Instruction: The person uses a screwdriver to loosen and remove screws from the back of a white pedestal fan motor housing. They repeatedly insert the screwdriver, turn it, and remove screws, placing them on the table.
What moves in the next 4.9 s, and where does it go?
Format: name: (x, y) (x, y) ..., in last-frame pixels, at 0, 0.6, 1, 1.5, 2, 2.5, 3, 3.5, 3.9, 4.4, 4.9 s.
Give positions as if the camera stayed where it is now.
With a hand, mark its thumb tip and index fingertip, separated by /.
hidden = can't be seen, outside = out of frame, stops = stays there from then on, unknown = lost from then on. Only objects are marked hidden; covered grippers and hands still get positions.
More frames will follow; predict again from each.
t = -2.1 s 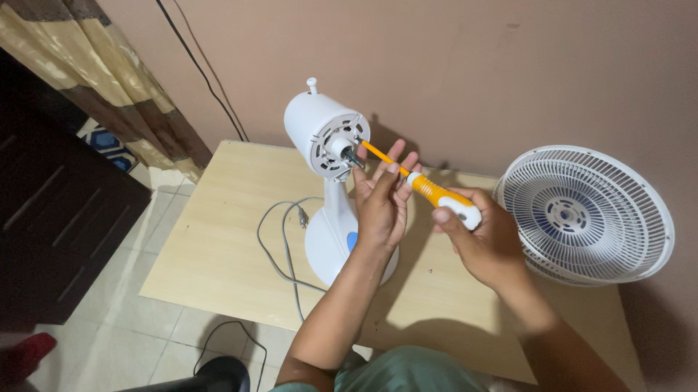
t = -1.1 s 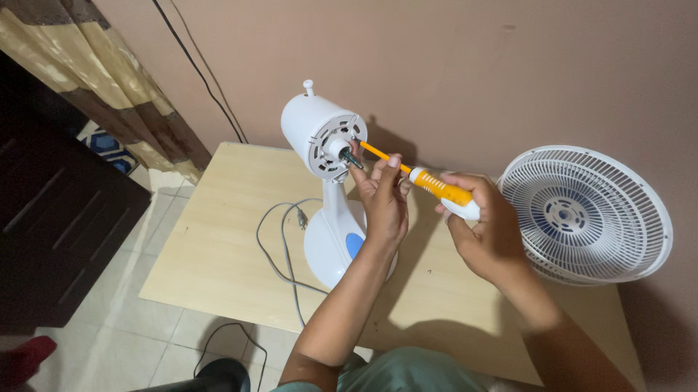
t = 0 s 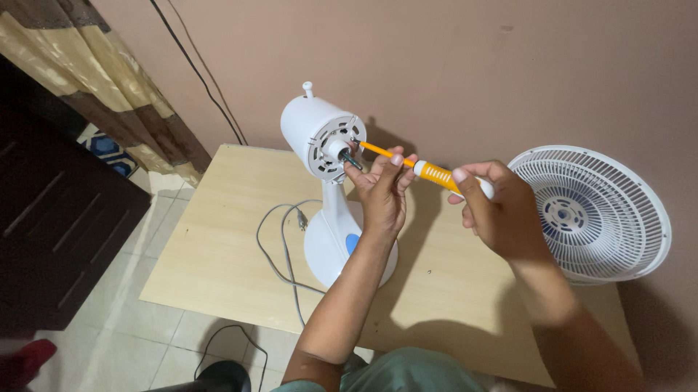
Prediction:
right hand: (457, 177)/(458, 177) (446, 203)/(451, 177) (445, 195)/(479, 148) (453, 198)/(450, 175) (468, 168)/(464, 166) (453, 208)/(443, 192) (448, 208)/(457, 161) (446, 201)/(448, 175) (453, 204)/(440, 214) (445, 195)/(476, 147) (454, 198)/(457, 182)

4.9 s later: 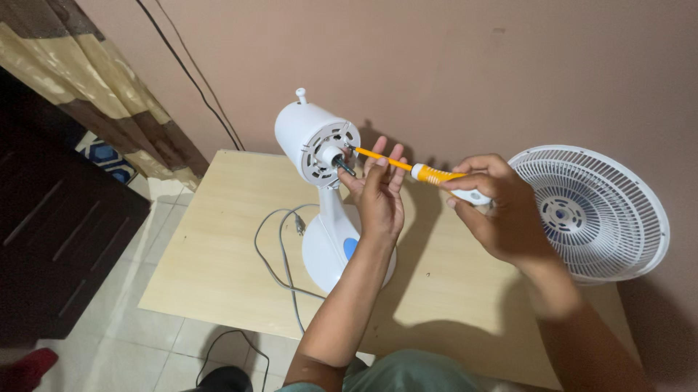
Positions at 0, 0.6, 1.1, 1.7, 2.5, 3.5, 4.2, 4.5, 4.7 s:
orange and white screwdriver: (423, 173) (431, 177) (474, 213) (544, 282) (512, 302) (361, 252) (343, 241) (332, 237) (325, 234)
small metal screw: (351, 147) (358, 150) (395, 199) (410, 244) (426, 295) hidden hidden hidden hidden
small metal screw: hidden hidden hidden hidden hidden (308, 184) (301, 174) (296, 171) (294, 172)
left hand: (381, 160)/(345, 148) (373, 162)/(352, 154) (384, 190)/(379, 192) (420, 286)/(420, 280) (426, 299)/(418, 286) (326, 212)/(317, 187) (315, 201)/(313, 181) (314, 197)/(321, 187) (315, 195)/(321, 186)
right hand: (448, 201)/(450, 184) (467, 202)/(460, 202) (509, 233)/(508, 224) (577, 306)/(583, 298) (547, 329)/(546, 306) (386, 296)/(384, 271) (357, 290)/(367, 260) (334, 282)/(356, 247) (332, 277)/(348, 245)

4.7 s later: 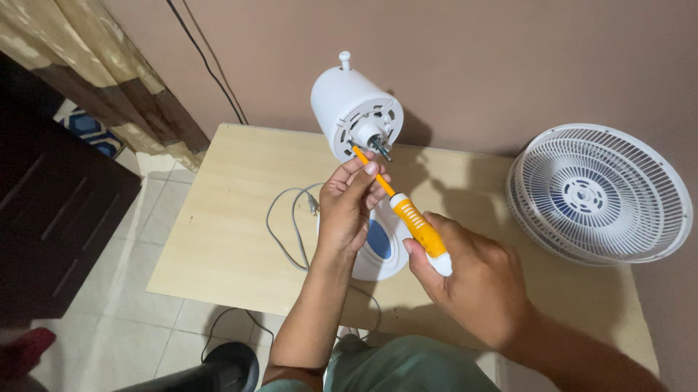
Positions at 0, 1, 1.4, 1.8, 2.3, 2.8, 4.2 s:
left hand: (370, 167)/(372, 158) (379, 187)/(389, 174) (379, 191)/(394, 175) (388, 199)/(396, 177) (380, 199)/(402, 174) (390, 202)/(399, 178) (384, 208)/(399, 177)
right hand: (410, 249)/(428, 217) (418, 269)/(437, 199) (437, 258)/(436, 223) (432, 270)/(426, 226) (430, 260)/(428, 227) (423, 267)/(435, 219) (412, 261)/(424, 225)

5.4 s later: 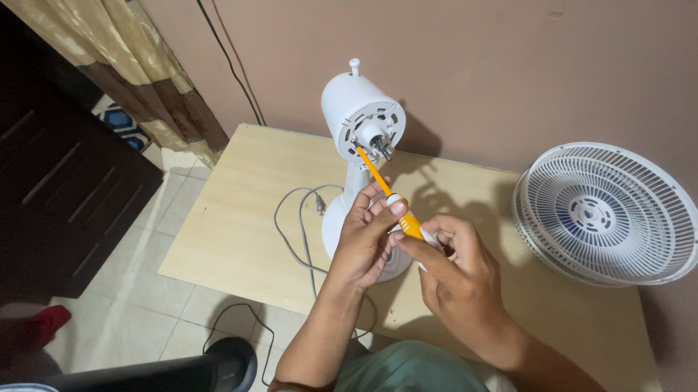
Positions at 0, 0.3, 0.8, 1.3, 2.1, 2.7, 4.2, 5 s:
orange and white screwdriver: (397, 204) (399, 203) (398, 206) (401, 207) (404, 204) (403, 207) (410, 205) (427, 218)
small metal screw: (356, 145) (356, 144) (357, 146) (359, 145) (358, 147) (357, 148) (357, 148) (363, 160)
left hand: (396, 206)/(390, 179) (394, 214)/(385, 178) (399, 206)/(392, 180) (395, 213)/(386, 173) (386, 187)/(354, 152) (380, 180)/(354, 149) (377, 173)/(352, 148) (360, 167)/(360, 163)
right hand: (424, 256)/(400, 237) (401, 265)/(435, 209) (419, 259)/(404, 235) (413, 247)/(429, 215) (413, 247)/(436, 214) (411, 249)/(426, 222) (431, 252)/(418, 232) (454, 266)/(441, 248)

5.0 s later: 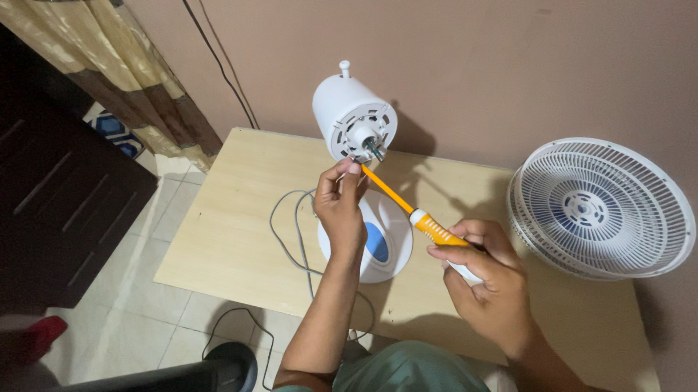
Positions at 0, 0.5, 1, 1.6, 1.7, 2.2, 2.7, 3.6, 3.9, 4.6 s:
orange and white screwdriver: (419, 219) (479, 244) (606, 265) (621, 291) (614, 290) (545, 274) (444, 223) (411, 200) (407, 194) (412, 181)
small metal screw: (356, 161) (374, 193) (418, 254) (446, 273) (447, 273) (441, 267) stops
left hand: (352, 169)/(352, 165) (369, 193)/(367, 188) (424, 254)/(422, 251) (447, 277)/(451, 272) (447, 275)/(451, 271) (449, 258)/(441, 246) (403, 187)/(388, 163) (386, 169)/(380, 149) (379, 163)/(386, 150) (385, 159)/(394, 147)
right hand: (447, 267)/(433, 249) (512, 288)/(508, 269) (624, 315)/(642, 300) (648, 340)/(657, 317) (641, 335)/(648, 313) (587, 306)/(583, 282) (484, 266)/(482, 237) (425, 250)/(440, 217) (419, 248)/(425, 205) (481, 234)/(431, 203)

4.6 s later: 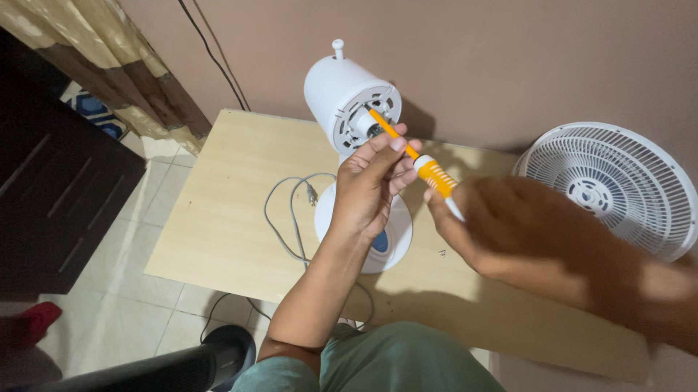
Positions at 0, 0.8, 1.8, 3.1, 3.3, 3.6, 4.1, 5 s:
orange and white screwdriver: (424, 166) (431, 158) stops
left hand: (394, 142)/(403, 130) (420, 158)/(433, 138) (435, 156)/(435, 133) (425, 152)/(435, 129) (429, 149)/(434, 142) (427, 163)/(427, 129) (430, 150)/(432, 135) (431, 152)/(433, 139)
right hand: (495, 221)/(444, 189) (472, 238)/(514, 149) (462, 222)/(481, 179) (459, 203)/(470, 162) (460, 210)/(460, 171) (451, 207)/(477, 161) (462, 198)/(466, 162) (464, 205)/(475, 165)

